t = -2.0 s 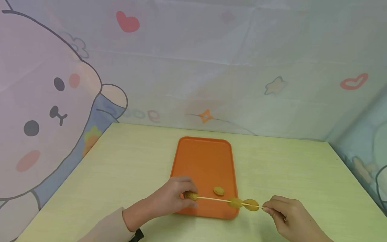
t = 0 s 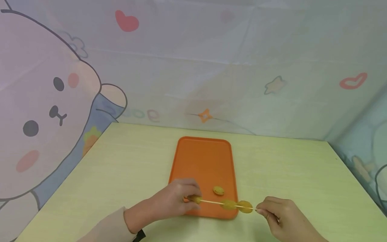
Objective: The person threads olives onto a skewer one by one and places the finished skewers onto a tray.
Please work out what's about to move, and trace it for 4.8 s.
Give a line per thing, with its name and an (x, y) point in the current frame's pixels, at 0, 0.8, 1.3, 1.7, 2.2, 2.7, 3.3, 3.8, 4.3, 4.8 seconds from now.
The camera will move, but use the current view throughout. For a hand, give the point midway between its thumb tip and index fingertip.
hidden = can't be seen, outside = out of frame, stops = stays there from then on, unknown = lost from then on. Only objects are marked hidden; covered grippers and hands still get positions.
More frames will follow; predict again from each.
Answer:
wooden skewer with olives: (232, 205) (227, 206) (224, 207) (224, 207) (225, 207) (233, 204) (253, 197) (256, 198) stops
green olive: (195, 199) (198, 202) (201, 203) (204, 203) (206, 204) (214, 199) (234, 191) (237, 192) stops
left hand: (199, 201) (202, 203) (205, 204) (208, 205) (209, 205) (210, 195) (206, 184) (216, 186) (219, 192) (219, 193)
right hand: (250, 206) (245, 208) (243, 208) (242, 208) (243, 208) (253, 206) (277, 205) (280, 207) stops

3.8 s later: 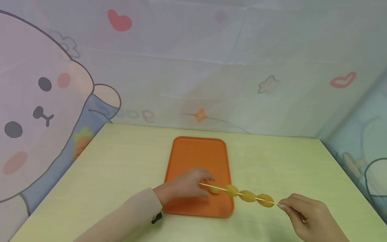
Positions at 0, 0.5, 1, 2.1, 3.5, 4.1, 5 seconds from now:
wooden skewer with olives: (250, 196) (250, 198) (250, 198) (244, 184) (240, 178) (239, 180) (236, 182)
green olive: (232, 191) (232, 192) (232, 192) (226, 179) (222, 175) (221, 176) (217, 178)
green olive: (214, 190) (214, 189) (214, 190) (201, 176) (184, 170) (186, 172) (189, 174)
left hand: (211, 185) (214, 191) (215, 192) (202, 178) (186, 171) (188, 173) (191, 175)
right hand: (274, 204) (274, 205) (274, 206) (266, 190) (260, 181) (259, 182) (256, 185)

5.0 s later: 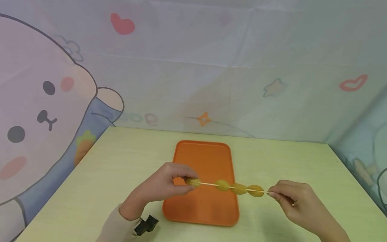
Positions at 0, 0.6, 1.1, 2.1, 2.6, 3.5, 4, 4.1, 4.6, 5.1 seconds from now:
wooden skewer with olives: (241, 190) (239, 190) (238, 190) (235, 192) (233, 193) (230, 183) (235, 163) (234, 159) (223, 153) (216, 158)
green olive: (222, 185) (220, 186) (218, 186) (216, 188) (214, 189) (212, 181) (218, 159) (219, 154) (210, 147) (204, 153)
green olive: (193, 182) (194, 183) (195, 184) (199, 188) (200, 189) (198, 179) (206, 156) (206, 151) (200, 143) (195, 149)
left hand: (195, 181) (196, 183) (197, 184) (200, 186) (202, 187) (198, 175) (181, 165) (177, 169) (173, 189) (172, 192)
right hand: (262, 193) (260, 193) (257, 193) (254, 195) (252, 194) (250, 186) (254, 169) (253, 165) (238, 158) (229, 162)

